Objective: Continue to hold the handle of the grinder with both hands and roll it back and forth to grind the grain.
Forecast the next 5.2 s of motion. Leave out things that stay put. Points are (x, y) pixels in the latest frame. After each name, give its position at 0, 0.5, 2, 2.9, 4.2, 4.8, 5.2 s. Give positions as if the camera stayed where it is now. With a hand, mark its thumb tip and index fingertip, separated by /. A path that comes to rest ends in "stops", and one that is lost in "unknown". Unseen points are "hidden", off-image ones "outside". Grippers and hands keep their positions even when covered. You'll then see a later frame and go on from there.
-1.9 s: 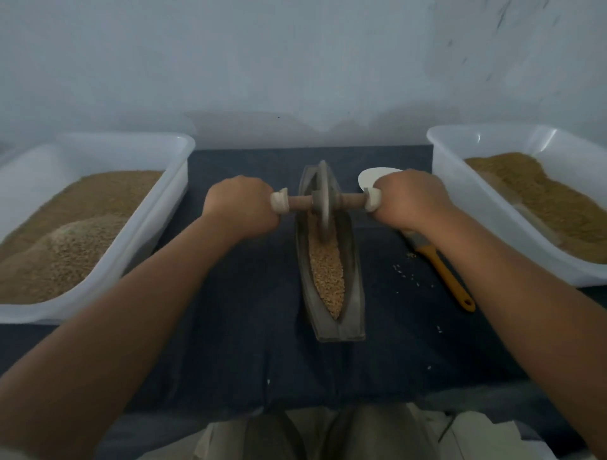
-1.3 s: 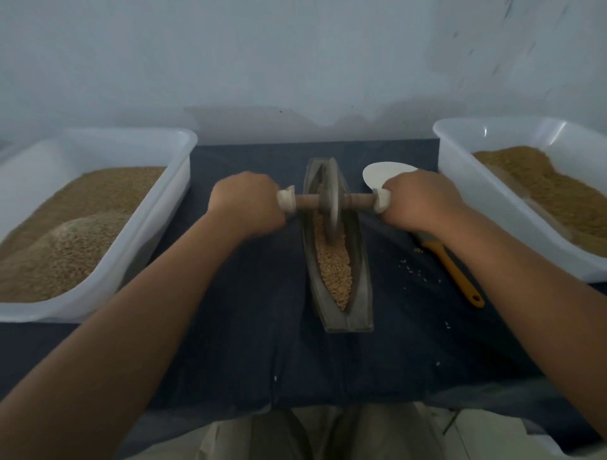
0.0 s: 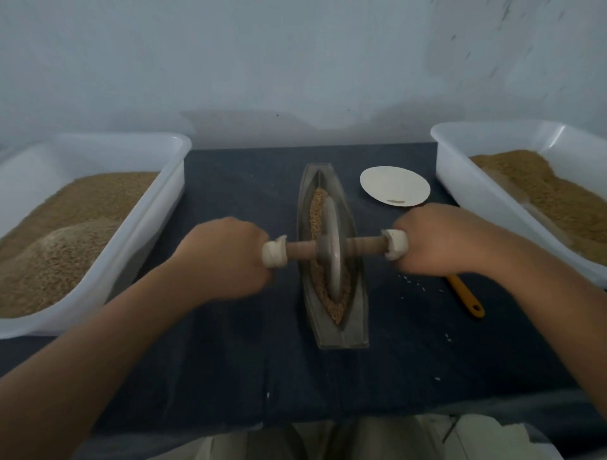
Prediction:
metal grinding wheel with wooden handles: (331, 248) (324, 227) (329, 200) (327, 234) (333, 246) (330, 242) (326, 227)
left hand: (268, 263)/(246, 264) (268, 248)/(252, 248) (277, 209)/(261, 207) (266, 257)/(251, 258) (265, 265)/(249, 264) (268, 257)/(250, 257) (270, 244)/(255, 245)
right hand: (393, 256)/(407, 255) (382, 224)/(397, 226) (373, 202)/(389, 209) (382, 239)/(400, 238) (392, 260)/(403, 259) (382, 247)/(401, 248) (381, 234)/(397, 234)

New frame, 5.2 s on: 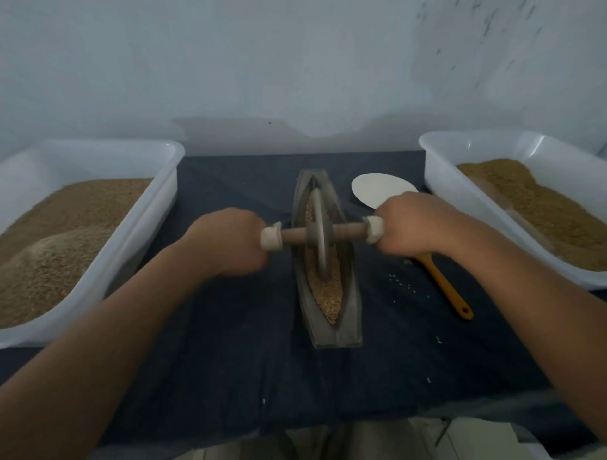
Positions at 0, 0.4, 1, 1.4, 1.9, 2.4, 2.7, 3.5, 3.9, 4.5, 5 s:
metal grinding wheel with wooden handles: (320, 233) (320, 200) (315, 202) (326, 247) (330, 257) (323, 255) (316, 199) (326, 231) (315, 197) (324, 201) (325, 208)
left hand: (264, 250)/(250, 252) (279, 205)/(258, 206) (271, 214)/(254, 216) (259, 269)/(244, 266) (258, 273)/(242, 270) (255, 283)/(241, 281) (272, 215)/(255, 215) (263, 247)/(251, 246) (273, 208)/(255, 213) (274, 210)/(259, 208) (274, 217)/(257, 214)
right hand: (373, 240)/(388, 240) (363, 202)/(379, 208) (363, 204)/(379, 206) (378, 254)/(396, 253) (387, 268)/(402, 265) (381, 253)/(402, 253) (363, 197)/(377, 204) (371, 232)/(390, 238) (362, 200)/(376, 203) (369, 203)/(380, 211) (367, 211)/(379, 218)

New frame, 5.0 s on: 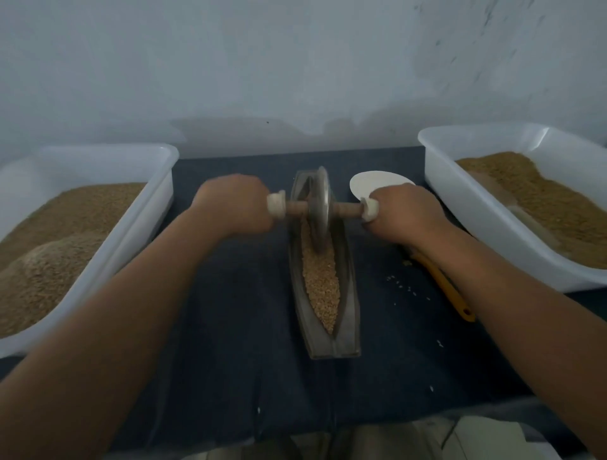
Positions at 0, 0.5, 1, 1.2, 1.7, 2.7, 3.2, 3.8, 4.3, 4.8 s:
metal grinding wheel with wooden handles: (321, 209) (319, 227) (321, 244) (309, 198) (316, 213) (321, 257) (324, 255) (326, 256) (320, 233) (319, 214)
left hand: (269, 219)/(251, 217) (265, 246)/(249, 247) (259, 263)/(242, 261) (267, 215)/(252, 217) (265, 231)/(251, 231) (256, 279)/(239, 278) (255, 274)/(240, 274) (255, 276)/(240, 273) (260, 252)/(246, 251) (265, 230)/(253, 229)
right hand: (364, 211)/(377, 217) (366, 223)/(387, 230) (378, 251)/(393, 250) (363, 201)/(376, 202) (365, 209)/(382, 215) (383, 258)/(403, 257) (383, 265)/(396, 263) (384, 267)/(385, 264) (371, 233)/(388, 236) (367, 213)/(382, 218)

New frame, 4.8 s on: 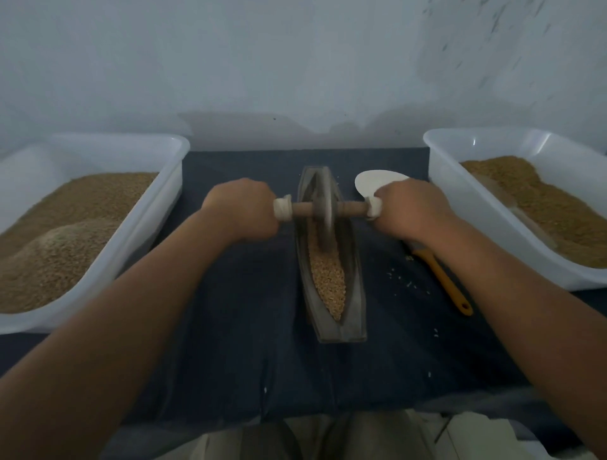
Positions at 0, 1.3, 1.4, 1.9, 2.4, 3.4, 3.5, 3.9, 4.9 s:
metal grinding wheel with wooden handles: (325, 209) (328, 245) (330, 244) (333, 251) (327, 234) (325, 198) (329, 225) (325, 195) (323, 217)
left hand: (273, 222)/(261, 221) (263, 267)/(249, 263) (266, 259)/(249, 260) (261, 265)/(247, 262) (264, 252)/(249, 251) (278, 206)/(262, 206) (270, 237)/(256, 236) (283, 201)/(264, 201) (272, 231)/(256, 232)
right hand: (372, 210)/(387, 215) (386, 250)/(394, 251) (383, 252)/(401, 253) (390, 267)/(395, 263) (382, 244)/(395, 244) (365, 199)/(381, 206) (377, 236)/(391, 239) (366, 199)/(381, 204) (369, 220)/(387, 221)

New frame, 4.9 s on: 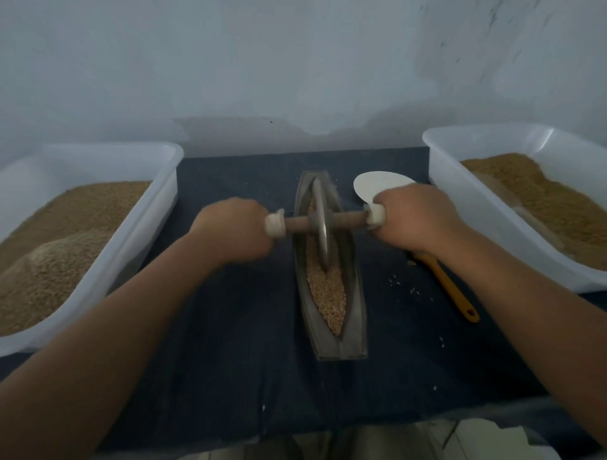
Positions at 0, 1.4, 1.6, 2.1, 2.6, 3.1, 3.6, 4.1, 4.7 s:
metal grinding wheel with wooden handles: (322, 222) (329, 242) (322, 233) (328, 240) (330, 244) (332, 254) (327, 253) (330, 250) (327, 256)
left hand: (270, 238)/(253, 240) (265, 254)/(250, 253) (269, 250)/(250, 251) (265, 258)/(249, 259) (266, 256)/(248, 257) (265, 265)/(247, 266) (259, 271)/(243, 272) (262, 265)/(244, 266) (265, 271)/(241, 273)
right hand: (369, 224)/(387, 224) (381, 253)/(399, 253) (373, 235)/(394, 236) (381, 252)/(398, 250) (384, 257)/(398, 256) (390, 268)/(404, 264) (389, 256)/(395, 253) (384, 254)/(405, 257) (388, 258)/(409, 258)

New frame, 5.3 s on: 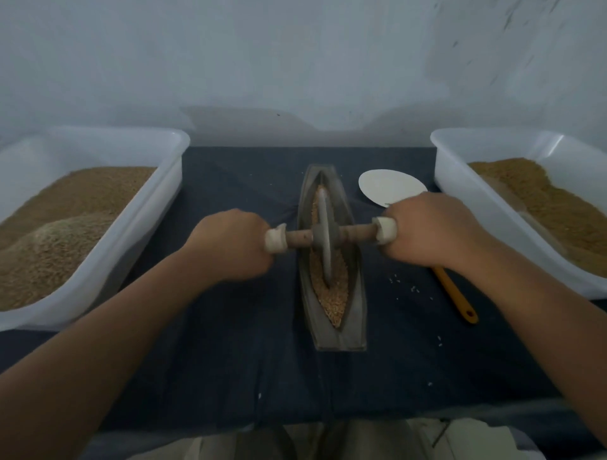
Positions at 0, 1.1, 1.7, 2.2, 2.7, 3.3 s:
metal grinding wheel with wooden handles: (325, 236) (333, 231) (329, 215) (329, 230) (330, 236) (331, 240)
left hand: (269, 253)/(252, 254) (270, 242)/(255, 239) (275, 222)/(260, 222) (269, 247)/(254, 246) (268, 249)/(252, 248) (269, 251)/(253, 253)
right hand: (381, 238)/(403, 242) (379, 241)/(398, 245) (373, 219)/(393, 226) (380, 238)/(397, 242) (383, 247)/(403, 247) (383, 249)/(401, 251)

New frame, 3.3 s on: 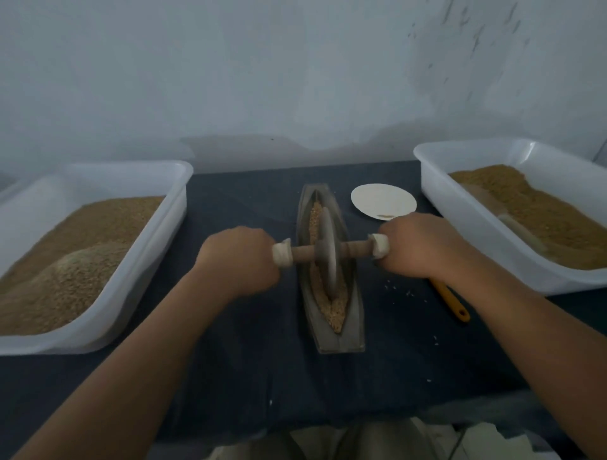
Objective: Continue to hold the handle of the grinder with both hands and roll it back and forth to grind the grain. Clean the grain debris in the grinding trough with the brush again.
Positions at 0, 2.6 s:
metal grinding wheel with wooden handles: (328, 251) (311, 239)
brush with orange handle: (440, 286) (343, 194)
left hand: (271, 266)/(256, 269) (271, 246)/(259, 261)
right hand: (376, 257)/(393, 257) (333, 210)/(341, 205)

